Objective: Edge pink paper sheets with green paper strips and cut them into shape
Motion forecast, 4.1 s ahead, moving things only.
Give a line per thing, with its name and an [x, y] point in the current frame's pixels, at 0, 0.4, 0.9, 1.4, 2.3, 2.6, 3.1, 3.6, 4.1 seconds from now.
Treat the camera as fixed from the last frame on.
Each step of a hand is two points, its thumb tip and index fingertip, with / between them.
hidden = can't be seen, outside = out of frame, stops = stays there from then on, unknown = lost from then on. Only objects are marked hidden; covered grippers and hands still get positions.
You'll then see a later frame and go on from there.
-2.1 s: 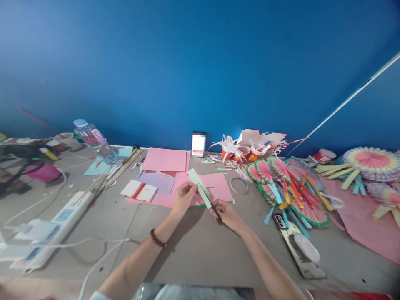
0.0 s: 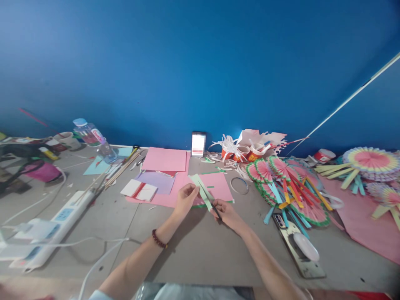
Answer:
light green paper strip: [202, 191] [203, 192] [203, 192] [205, 193] [204, 194] [204, 194] [205, 196] [205, 197] [207, 202]

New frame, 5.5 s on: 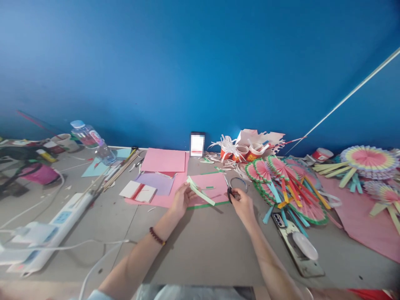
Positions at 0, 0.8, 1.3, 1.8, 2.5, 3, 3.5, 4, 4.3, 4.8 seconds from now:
light green paper strip: [201, 193] [174, 203] [194, 206] [196, 195] [200, 191] [200, 190] [198, 202] [198, 204] stops
light green paper strip: hidden [199, 183] [210, 197] [208, 183] [193, 182] [194, 184] [196, 187] stops
left hand: [191, 183]/[191, 184] [187, 183]/[186, 188] [198, 189]/[198, 196] [188, 181]/[187, 187] [190, 184]/[185, 184] [197, 186]/[192, 187] [182, 201]/[181, 208] [185, 203]/[184, 211] [184, 202]/[183, 211] [193, 208]/[195, 201]
right hand: [227, 193]/[230, 194] [232, 194]/[234, 194] [216, 203]/[213, 194] [220, 183]/[219, 182] [204, 178]/[202, 181] [205, 194]/[205, 190] [207, 199]/[207, 200] stops

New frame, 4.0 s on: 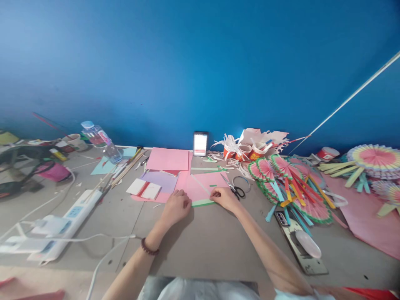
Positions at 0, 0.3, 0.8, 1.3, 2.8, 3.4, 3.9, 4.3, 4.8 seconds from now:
light green paper strip: [201, 202] [202, 201] [204, 201] [204, 187] [200, 199] [203, 206] [202, 204] [207, 207] [204, 213]
white tape roll: [241, 184] [241, 184] [241, 184] [241, 184] [238, 174] [210, 197] [212, 199] [220, 203] [208, 192]
left hand: [188, 200]/[187, 208] [188, 200]/[187, 208] [196, 205]/[198, 199] [195, 202]/[193, 203] [201, 192]/[202, 200] [204, 203]/[206, 207] [203, 198]/[203, 204] [209, 198]/[214, 203] [207, 195]/[209, 201]
right hand: [211, 199]/[211, 199] [211, 199]/[211, 199] [212, 199]/[210, 199] [216, 187]/[217, 186] [240, 185]/[239, 184] [214, 201]/[210, 191] [217, 201]/[217, 204] [227, 193]/[217, 197] [214, 206]/[210, 195]

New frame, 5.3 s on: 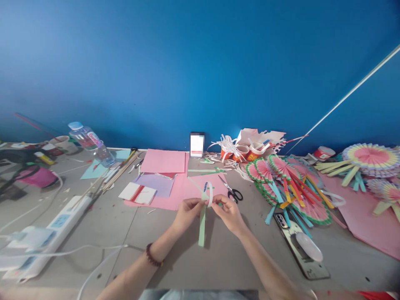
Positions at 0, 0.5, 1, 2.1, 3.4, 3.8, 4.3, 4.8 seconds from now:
light green paper strip: [202, 221] [205, 207] [206, 209] [194, 201] [206, 203] [208, 206] stops
white tape roll: [208, 194] [211, 192] [214, 190] [203, 196] [220, 220] stops
left hand: [206, 201]/[207, 210] [203, 210]/[210, 209] [205, 210]/[210, 209] [194, 193]/[199, 196] [198, 195]/[203, 198] [203, 202]/[208, 207] stops

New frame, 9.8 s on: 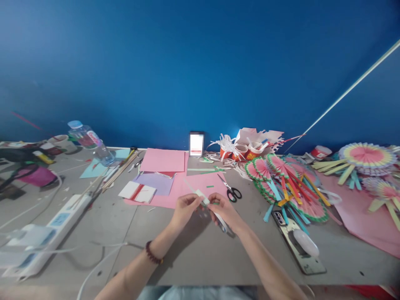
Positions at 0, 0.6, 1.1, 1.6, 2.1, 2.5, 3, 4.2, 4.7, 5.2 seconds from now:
light green paper strip: [204, 199] [202, 199] [202, 199] [199, 196] [196, 193] [194, 193] [196, 192] [194, 192] stops
white tape roll: [219, 220] [218, 221] [218, 220] [210, 216] [205, 201] [205, 200] [208, 198] [205, 198] stops
left hand: [203, 196]/[203, 206] [200, 193]/[198, 201] [200, 193]/[200, 200] [202, 196]/[199, 204] [199, 194]/[197, 201] [198, 193]/[196, 199] [204, 196]/[204, 198] [193, 190]/[200, 198] [201, 194]/[201, 196] [201, 195]/[202, 196]

